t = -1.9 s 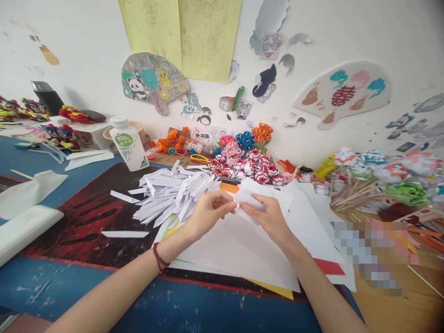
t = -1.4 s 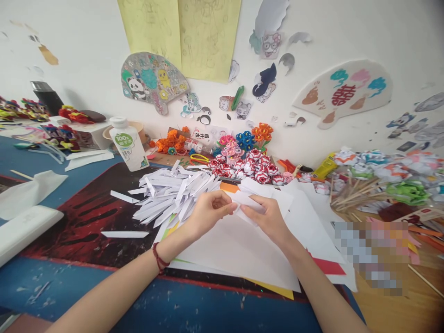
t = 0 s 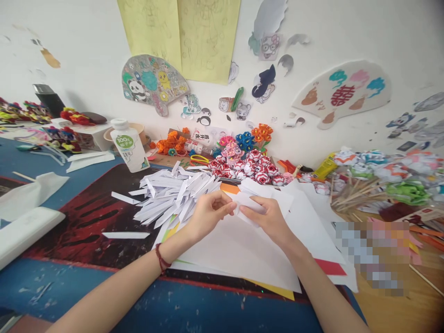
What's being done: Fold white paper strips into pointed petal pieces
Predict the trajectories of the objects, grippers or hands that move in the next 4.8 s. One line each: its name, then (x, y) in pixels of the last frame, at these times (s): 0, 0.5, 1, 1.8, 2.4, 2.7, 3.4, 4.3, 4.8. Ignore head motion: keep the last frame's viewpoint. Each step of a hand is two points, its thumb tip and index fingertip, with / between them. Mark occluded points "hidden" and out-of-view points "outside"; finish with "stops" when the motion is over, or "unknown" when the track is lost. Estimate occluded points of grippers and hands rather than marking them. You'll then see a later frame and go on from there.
right hand: (241, 205)/(247, 215) (241, 206)/(242, 214) (241, 207)/(240, 213) (242, 206)/(245, 215) (242, 207)/(241, 216) (242, 208)/(240, 216) (244, 209)/(242, 217) (242, 206)/(241, 215) (238, 205)/(234, 210)

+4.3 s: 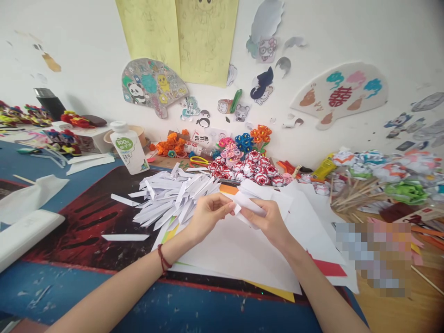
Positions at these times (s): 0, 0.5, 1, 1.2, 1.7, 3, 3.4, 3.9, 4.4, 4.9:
white folded paper piece: (246, 206) (239, 211) (237, 222) (237, 223) stops
left hand: (235, 204)/(234, 210) (229, 203)/(230, 203) (227, 211)/(236, 205) (228, 213)/(240, 207) (229, 214)/(237, 206) (231, 210)/(238, 208) (235, 204)/(234, 209) stops
right hand: (241, 208)/(240, 216) (237, 206)/(234, 211) (239, 206)/(241, 218) (239, 206)/(243, 219) (240, 206)/(245, 219) (240, 207)/(236, 214) (238, 211)/(237, 221) (237, 214)/(239, 226) (236, 215)/(241, 228) (238, 211)/(240, 222)

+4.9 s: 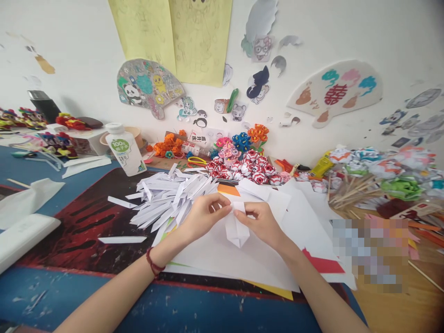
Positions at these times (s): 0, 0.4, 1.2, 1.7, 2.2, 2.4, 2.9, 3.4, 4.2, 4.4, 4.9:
white folded paper piece: (237, 225) (238, 226) (238, 229) stops
left hand: (234, 206)/(232, 208) (233, 207)/(233, 210) (234, 210)/(232, 213) (233, 210)/(231, 213) (234, 212)/(232, 214) (236, 214)/(233, 216) (236, 212)/(234, 201) (233, 214)/(239, 206) (234, 209)/(234, 215) (234, 211)/(232, 217) (233, 212)/(230, 218)

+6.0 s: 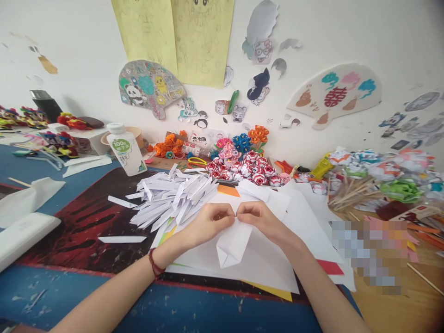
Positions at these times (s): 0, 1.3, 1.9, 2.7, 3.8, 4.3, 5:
white folded paper piece: (234, 240) (238, 202) (238, 197) (237, 193) (236, 193) (236, 194) (236, 198)
left hand: (234, 219)/(232, 227) (226, 202)/(222, 206) (231, 207)/(224, 213) (226, 210)/(231, 197) (230, 209)/(230, 210) (229, 206)/(228, 210) (229, 210)/(228, 215)
right hand: (238, 216)/(240, 223) (235, 213)/(234, 217) (248, 198)/(247, 199) (241, 202)/(245, 213) (239, 209)/(238, 215) (237, 211)/(234, 213) (235, 213)/(232, 216)

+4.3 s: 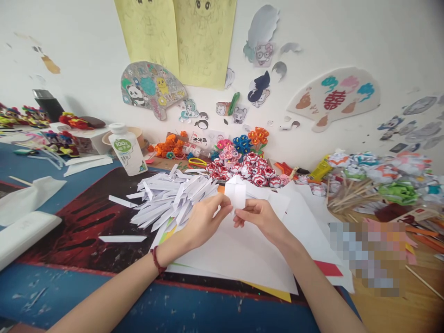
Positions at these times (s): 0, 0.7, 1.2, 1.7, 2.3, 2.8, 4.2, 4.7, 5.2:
white folded paper piece: (236, 194) (236, 198) (237, 201) (240, 200) (240, 200) (242, 199) stops
left hand: (229, 207)/(228, 211) (229, 211)/(228, 215) (229, 212)/(229, 216) (231, 211)/(232, 211) (233, 209)/(230, 204) (233, 206)/(227, 218) (237, 211)/(232, 220) (238, 215)/(231, 222) (232, 209)/(225, 225)

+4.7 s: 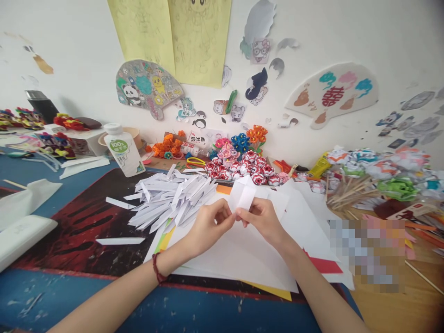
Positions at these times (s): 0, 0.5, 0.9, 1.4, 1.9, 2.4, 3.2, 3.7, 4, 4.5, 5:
white folded paper piece: (242, 195) (243, 198) (243, 199) (234, 207) (229, 209) (228, 209) (228, 209) (229, 212) stops
left hand: (237, 214)/(230, 222) (230, 209)/(224, 225) (230, 206)/(228, 215) (222, 204)/(220, 213) (218, 209)/(215, 211) (220, 208)/(219, 209) (219, 211)/(219, 215) (221, 218)/(218, 219) stops
right hand: (237, 209)/(236, 214) (234, 213)/(235, 216) (233, 214)/(234, 217) (244, 198)/(243, 203) (236, 211)/(236, 210) (236, 211)/(230, 207) (237, 210)/(233, 214) (236, 212)/(235, 217) (235, 213)/(237, 219) (237, 214)/(237, 221) (238, 216)/(237, 221)

